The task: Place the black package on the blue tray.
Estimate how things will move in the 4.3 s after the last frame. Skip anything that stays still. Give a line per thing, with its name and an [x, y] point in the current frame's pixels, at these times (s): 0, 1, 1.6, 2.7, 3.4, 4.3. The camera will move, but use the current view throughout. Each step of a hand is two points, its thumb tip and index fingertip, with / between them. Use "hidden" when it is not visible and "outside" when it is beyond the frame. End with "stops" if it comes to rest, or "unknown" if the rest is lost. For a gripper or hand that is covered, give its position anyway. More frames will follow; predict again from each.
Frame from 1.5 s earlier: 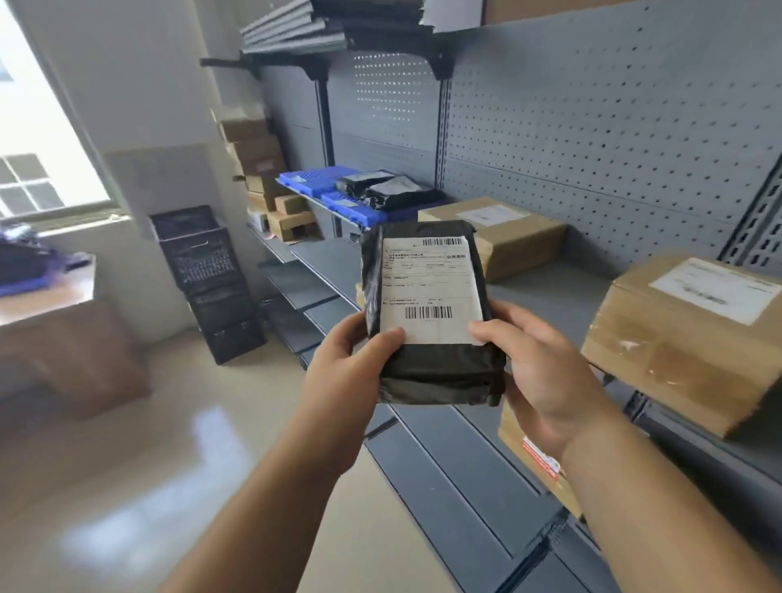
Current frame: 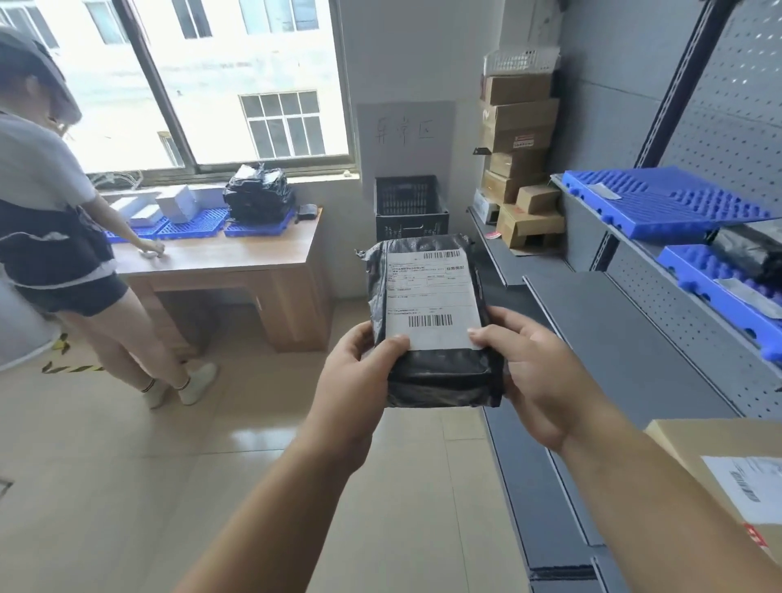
thick black package with white label: [433, 320] [504, 177] [602, 145] outside [774, 163] outside
left hand: [403, 340]/[404, 323] [481, 187]/[485, 180] [581, 158]/[593, 156] outside [765, 161]/outside outside
right hand: [472, 333]/[458, 310] [523, 185]/[526, 177] [614, 157]/[630, 157] outside outside outside

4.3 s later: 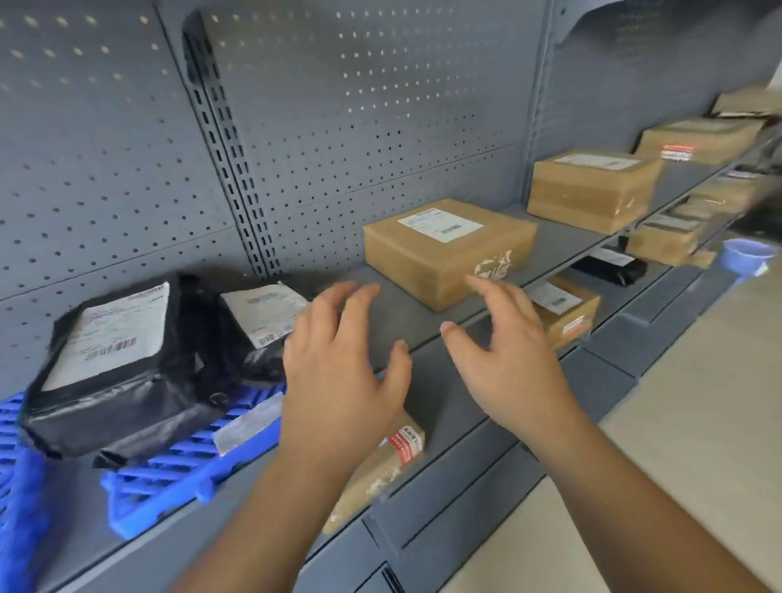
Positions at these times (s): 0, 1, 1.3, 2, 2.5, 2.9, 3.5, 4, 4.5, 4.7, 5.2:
small black package with white label: [610, 264] [610, 264] [610, 264] [610, 264] [610, 264] [610, 264] [610, 264] [610, 264] [605, 258] [607, 257] [631, 249]
left hand: [399, 345]/[372, 294] [756, 318]/[742, 289] [774, 294]/[766, 272] outside outside [741, 221]/[729, 216] [673, 240]/[653, 238] [633, 259]/[611, 262] [618, 264]/[613, 270] [620, 263]/[614, 266] [641, 251]/[641, 250]
right hand: [447, 323]/[462, 277] outside outside outside outside [768, 223]/[767, 219] [690, 237]/[679, 236] [644, 251]/[637, 251] [629, 257]/[635, 262] [630, 258]/[634, 263] [650, 244]/[647, 250]

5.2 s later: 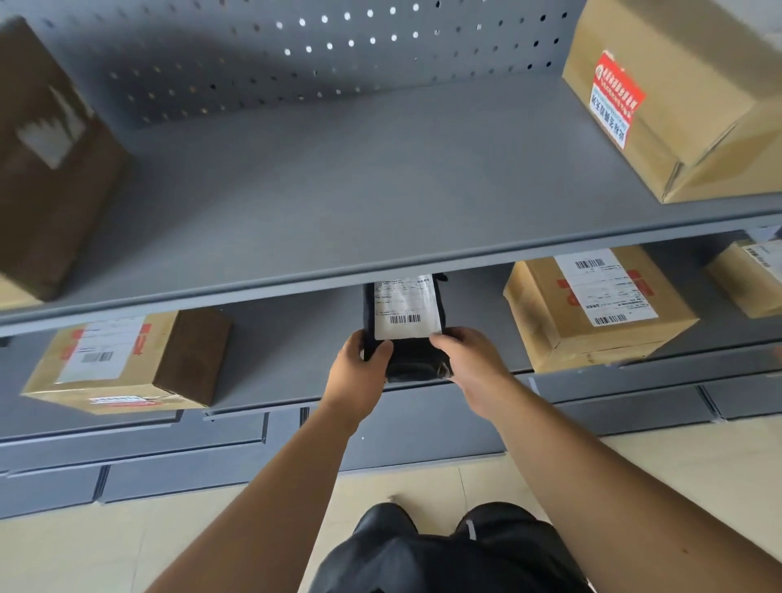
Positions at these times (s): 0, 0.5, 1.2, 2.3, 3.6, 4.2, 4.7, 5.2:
small black package with white label: [407, 320] [389, 347] [102, 553] hidden hidden outside outside outside
left hand: [383, 342]/[386, 339] [369, 386]/[357, 373] outside unknown
right hand: [430, 335]/[425, 341] [422, 374]/[413, 373] [157, 578]/[133, 572] unknown

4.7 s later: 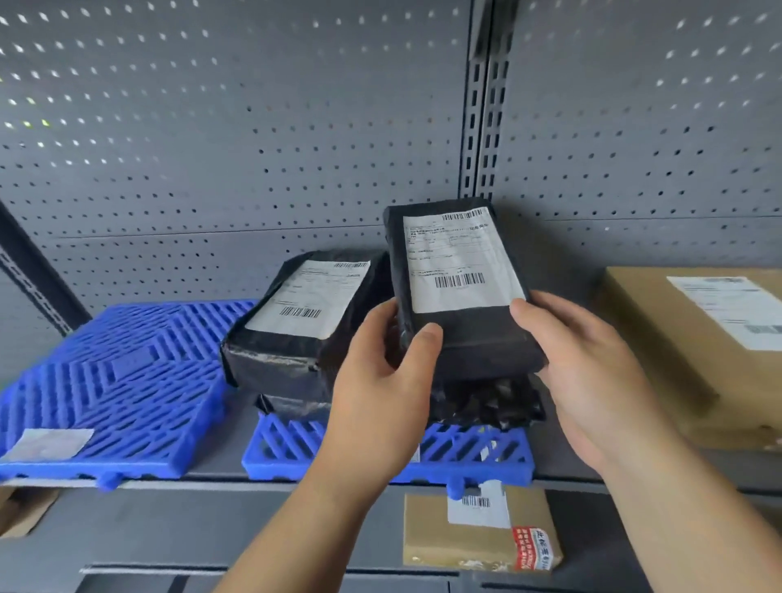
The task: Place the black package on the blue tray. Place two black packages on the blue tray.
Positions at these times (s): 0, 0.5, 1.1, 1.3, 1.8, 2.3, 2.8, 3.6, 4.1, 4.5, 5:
small black package with white label: [462, 286] [464, 320] [464, 325] [464, 325] [464, 325] [464, 325] hidden hidden hidden hidden hidden
left hand: [434, 326]/[444, 301] [448, 340]/[435, 315] [468, 363]/[419, 314] [494, 376]/[450, 316] [574, 455]/[558, 369] outside unknown
right hand: [514, 305]/[503, 286] [511, 327]/[494, 319] [548, 351]/[548, 317] [565, 369]/[570, 328] [653, 479]/[689, 412] outside unknown

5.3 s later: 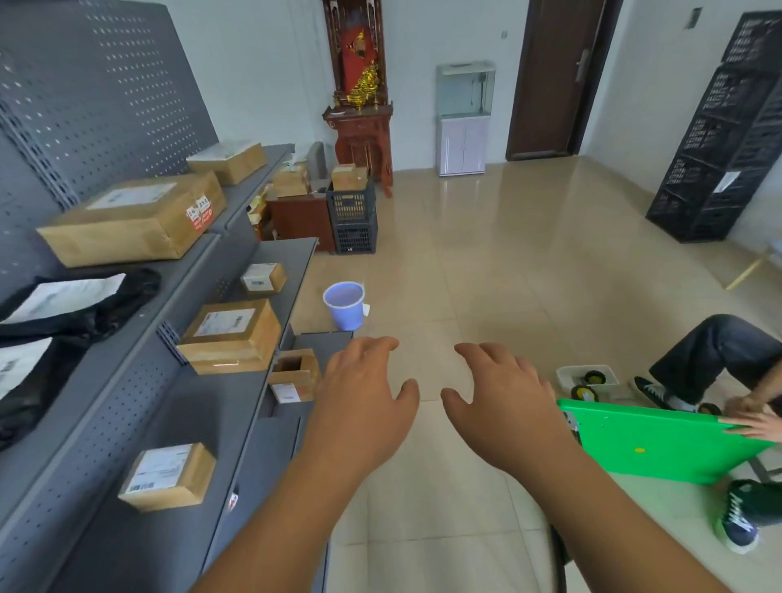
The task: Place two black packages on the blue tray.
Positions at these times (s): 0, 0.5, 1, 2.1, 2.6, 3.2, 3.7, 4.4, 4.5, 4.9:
flat black package with white label: [22, 381] [22, 381] [22, 381] [22, 381] [22, 381] outside [8, 365] outside outside hidden
wrinkled black package with white label: [71, 306] [71, 306] [71, 306] [71, 306] [71, 306] [85, 303] [79, 278] outside outside hidden
left hand: [411, 373]/[394, 333] [369, 263]/[357, 243] [281, 242]/[264, 228] [19, 326]/outside [47, 327]/outside [56, 348]/outside [66, 316]/outside [18, 535]/outside outside unknown
right hand: [445, 385]/[455, 341] [390, 266]/[391, 245] [294, 238]/[286, 227] [61, 285]/[49, 278] [62, 320]/[39, 301] [83, 313]/[55, 298] [93, 285]/[43, 274] outside outside unknown

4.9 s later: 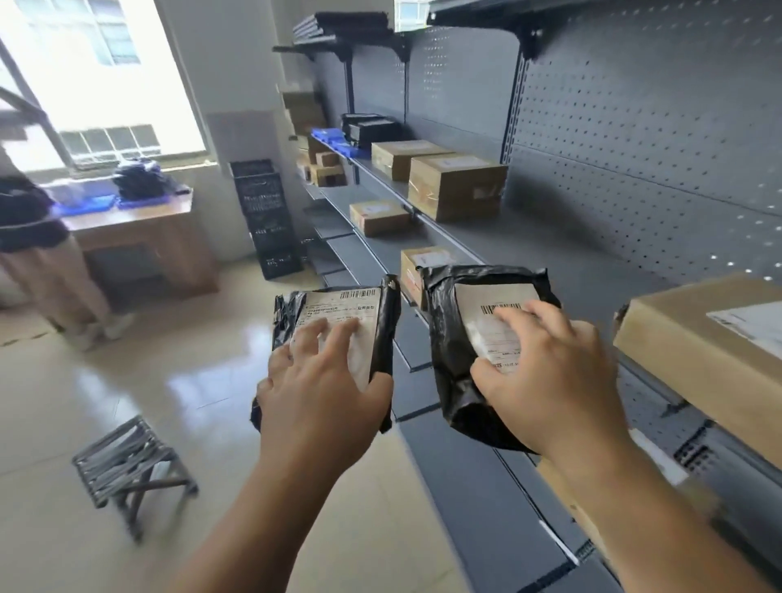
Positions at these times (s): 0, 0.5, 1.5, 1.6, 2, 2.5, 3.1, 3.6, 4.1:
flat black package with white label: [331, 352] [263, 286] [213, 207] [216, 202] [228, 173] [237, 155] [262, 137] [309, 111] [346, 102]
wrinkled black package with white label: [495, 350] [367, 255] [274, 191] [275, 186] [278, 158] [280, 143] [290, 129] [331, 108] [359, 105]
left hand: [378, 374]/[356, 319] [299, 278]/[275, 252] [229, 196]/[218, 184] [231, 192]/[222, 181] [244, 163]/[234, 155] [250, 148]/[243, 140] [267, 131]/[266, 124] [310, 107]/[312, 97] [340, 101]/[347, 91]
right hand: [480, 359]/[495, 312] [355, 257]/[362, 235] [266, 191]/[275, 180] [267, 187]/[275, 176] [272, 157]/[278, 151] [274, 142]/[280, 138] [283, 128]/[294, 124] [323, 109]/[335, 103] [352, 105]/[364, 97]

